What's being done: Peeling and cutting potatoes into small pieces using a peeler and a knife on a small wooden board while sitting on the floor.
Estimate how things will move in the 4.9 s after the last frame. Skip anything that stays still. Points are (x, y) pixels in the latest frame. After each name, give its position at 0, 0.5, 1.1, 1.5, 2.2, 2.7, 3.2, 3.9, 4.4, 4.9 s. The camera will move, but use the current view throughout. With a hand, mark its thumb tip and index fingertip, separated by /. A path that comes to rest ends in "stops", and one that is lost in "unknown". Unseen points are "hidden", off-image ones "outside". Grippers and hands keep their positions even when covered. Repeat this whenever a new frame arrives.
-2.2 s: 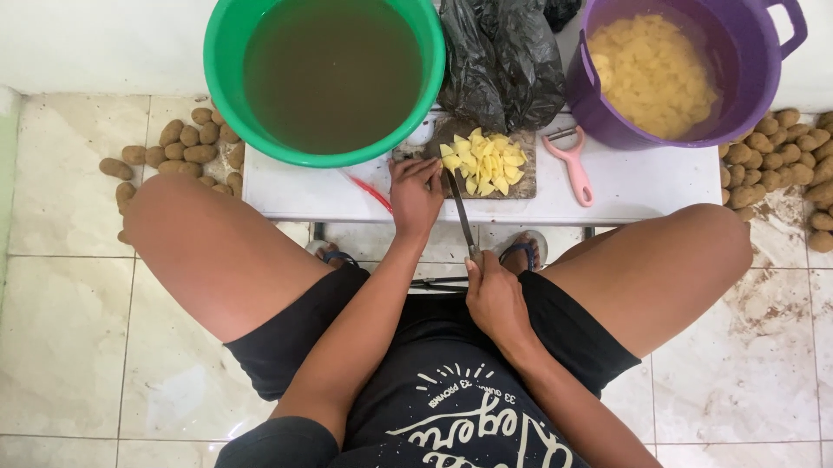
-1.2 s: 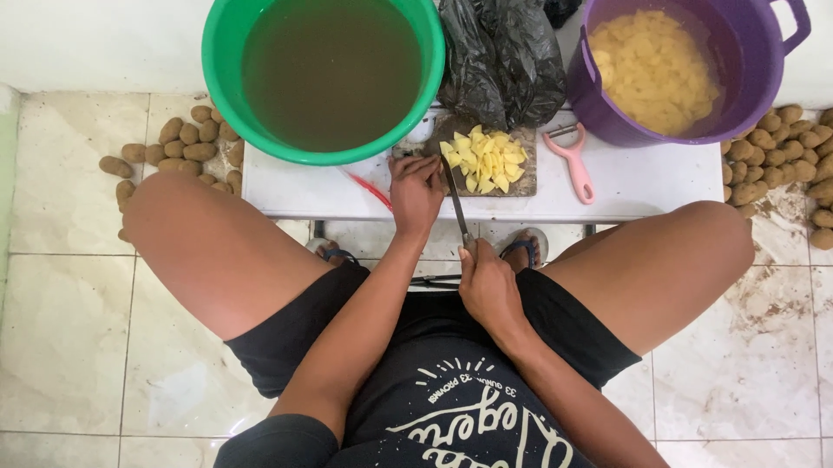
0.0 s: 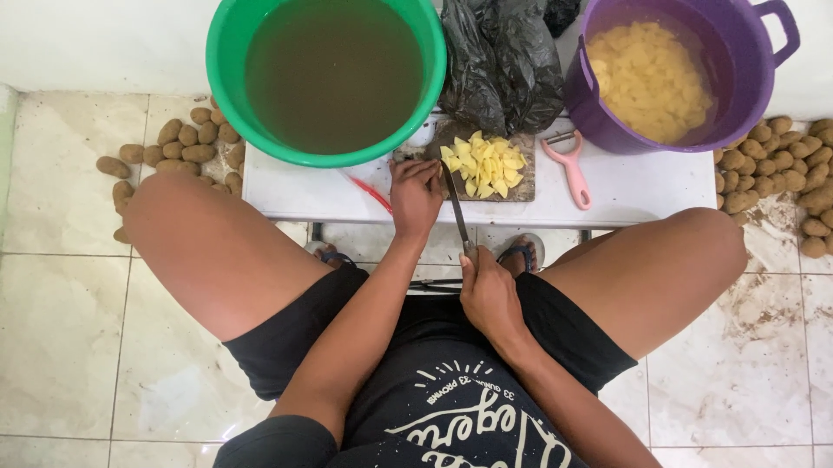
kitchen knife with wooden handle: (462, 226) (460, 221) (463, 229) (460, 222) (463, 226) (461, 223) (469, 234) (462, 225) (457, 221) (471, 241)
right hand: (462, 258)/(477, 249) (460, 251)/(475, 241) (465, 258)/(478, 251) (463, 250)/(476, 243) (466, 256)/(478, 247) (462, 253)/(477, 245) (476, 267)/(488, 260) (467, 253)/(479, 245) (457, 247)/(470, 242) (479, 273)/(492, 265)

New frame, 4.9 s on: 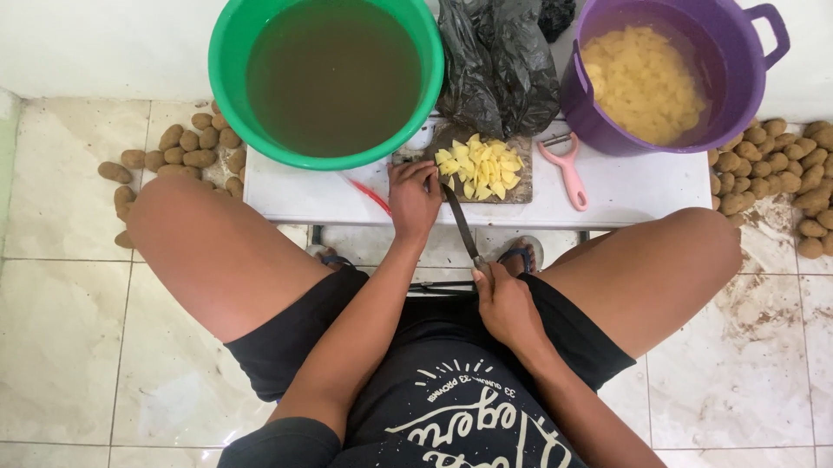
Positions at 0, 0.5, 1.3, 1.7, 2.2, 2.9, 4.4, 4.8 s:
kitchen knife with wooden handle: (469, 241) (503, 213) (581, 212) (581, 203) (588, 202) (715, 154) (663, 131) (681, 136)
small wooden cutting board: (478, 165) (478, 165) (484, 172) (486, 183) (481, 200) (615, 77) (614, 77) (607, 68)
pile of chopped potato pieces: (480, 168) (492, 166) (485, 173) (487, 182) (483, 201) (630, 77) (643, 89) hidden
left hand: (436, 173)/(437, 168) (502, 187)/(460, 138) (422, 191)/(425, 154) (436, 208)/(424, 188) (438, 246)/(417, 220) (571, 124)/(546, 107) (573, 92)/(564, 77) (571, 84)/(560, 69)
right hand: (477, 272)/(490, 264) (513, 257)/(530, 233) (573, 256)/(596, 240) (573, 244)/(590, 233) (588, 243)/(599, 232) (723, 208)/(733, 189) (671, 175)/(686, 155) (689, 184)/(706, 163)

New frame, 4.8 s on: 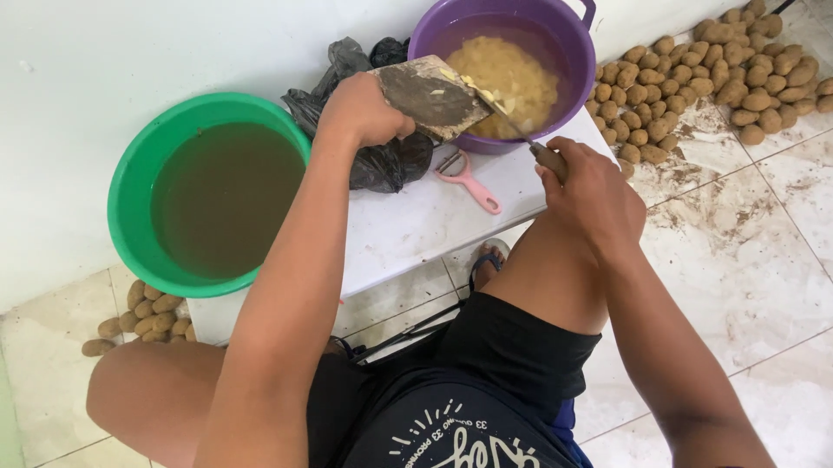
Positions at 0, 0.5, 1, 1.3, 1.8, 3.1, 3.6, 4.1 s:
kitchen knife with wooden handle: (518, 133) (505, 129) (494, 122) (528, 107) (506, 105) (529, 160) (448, 224) (412, 245)
small wooden cutting board: (432, 97) (432, 101) (425, 97) (414, 96) (420, 87) (388, 242) (375, 257) (378, 238)
left hand: (401, 131)/(389, 119) (399, 137)/(386, 128) (388, 140)/(368, 134) (393, 144)/(355, 112) (407, 139)/(364, 111) (349, 309)/(336, 271) (347, 303)/(334, 270) (334, 277)/(324, 251)
right hand: (546, 172)/(552, 146) (526, 160)/(534, 135) (522, 163)/(529, 136) (540, 148)/(554, 122) (540, 135)/(523, 144) (533, 201)/(547, 189) (470, 258)/(484, 237) (435, 299)/(448, 265)

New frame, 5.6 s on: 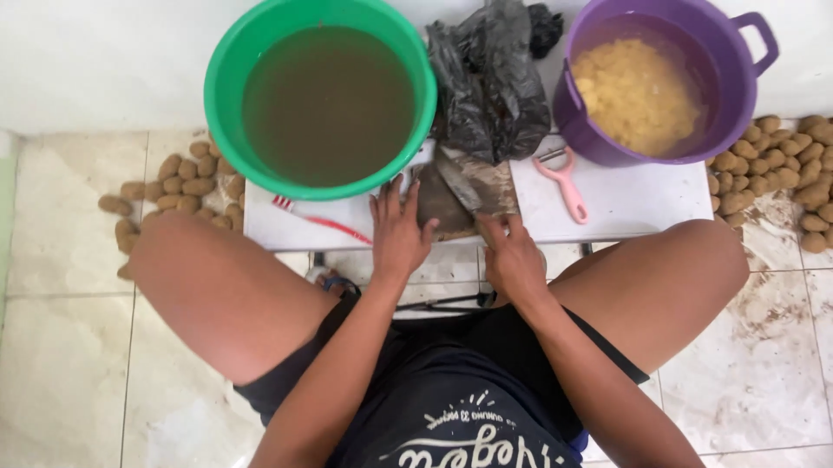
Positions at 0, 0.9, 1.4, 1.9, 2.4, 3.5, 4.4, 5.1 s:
kitchen knife with wooden handle: (474, 203) (494, 197) stops
whole peeled potato: (587, 94) (587, 94) (579, 101) (575, 102) (628, 48) (640, 75) (639, 82) (650, 89)
left hand: (436, 224)/(417, 183) (460, 229)/(457, 227) (422, 224)/(424, 216) (426, 228)/(429, 220) (432, 230)/(432, 220) (437, 234)/(438, 227) stops
right hand: (489, 254)/(478, 219) (527, 213)/(513, 192) (579, 103)/(583, 83) (574, 115)/(578, 104) (625, 76)/(617, 35) (624, 90)/(655, 49) (622, 97)/(663, 70) (632, 107)/(662, 74)

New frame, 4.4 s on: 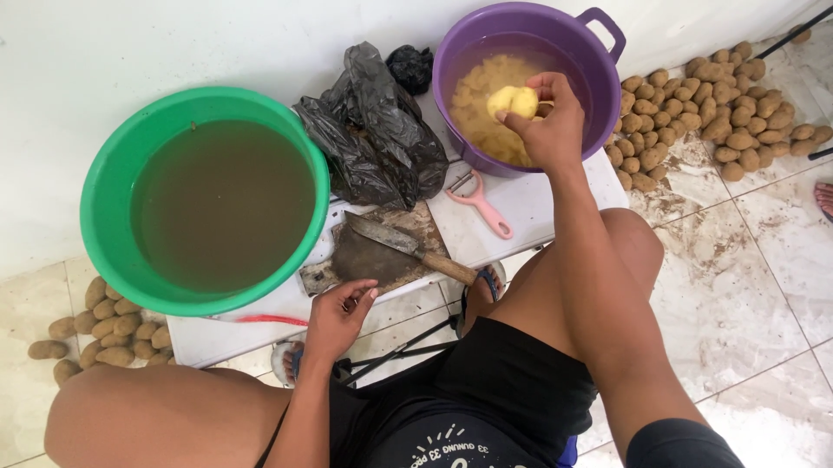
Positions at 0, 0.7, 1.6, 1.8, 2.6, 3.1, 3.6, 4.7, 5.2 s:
whole peeled potato: (513, 103) (526, 106) (520, 105) (520, 106) (509, 103) (516, 103) (531, 105) (463, 147) (366, 260)
left hand: (374, 295)/(374, 286) (372, 294)/(372, 285) (373, 295)/(373, 285) (372, 295)/(372, 285) (373, 296)/(374, 287) (373, 296)/(374, 288) (372, 295)/(374, 285) (364, 288)/(364, 273) (369, 282)/(353, 252)
right hand: (504, 119)/(530, 87) (518, 124)/(530, 91) (511, 122)/(533, 94) (507, 120)/(530, 93) (504, 120)/(529, 91) (508, 118)/(532, 88) (522, 119)/(536, 90) (462, 166)/(487, 123) (372, 271)/(369, 228)

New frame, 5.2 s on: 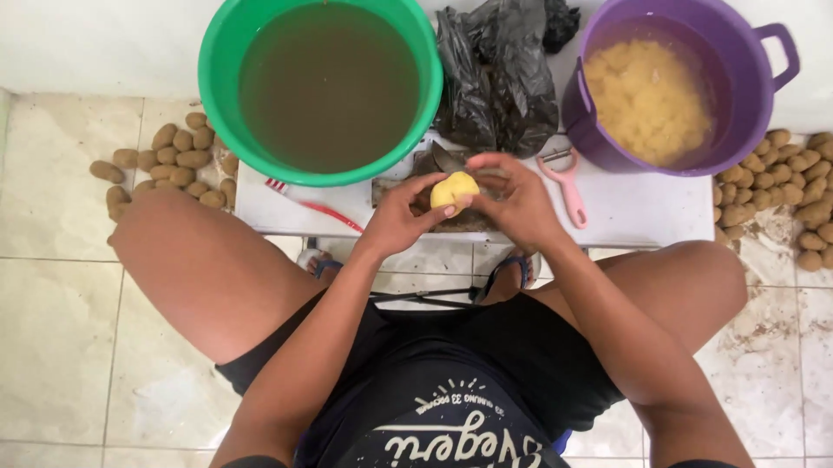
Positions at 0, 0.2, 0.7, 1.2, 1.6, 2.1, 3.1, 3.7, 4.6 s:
kitchen knife with wooden handle: (479, 195) (479, 195) (499, 205) (470, 223) (462, 220) (461, 219) (459, 214) stops
whole peeled potato: (454, 192) (439, 201) (442, 194) (448, 190) (449, 189) stops
left hand: (450, 214)/(443, 180) (437, 216)/(432, 183) (438, 209)/(430, 178) (445, 205)/(435, 173) (442, 206)/(433, 175) (443, 207)/(436, 174) (437, 199)/(441, 167) (439, 202)/(442, 172) (464, 126)/(442, 120)
right hand: (461, 203)/(474, 162) (496, 208)/(515, 183) (511, 243)/(521, 221) (471, 259)/(481, 240) (465, 252)/(475, 238) (462, 252)/(473, 242) (457, 250)/(470, 249) (454, 249)/(469, 245) (456, 250)/(477, 253)

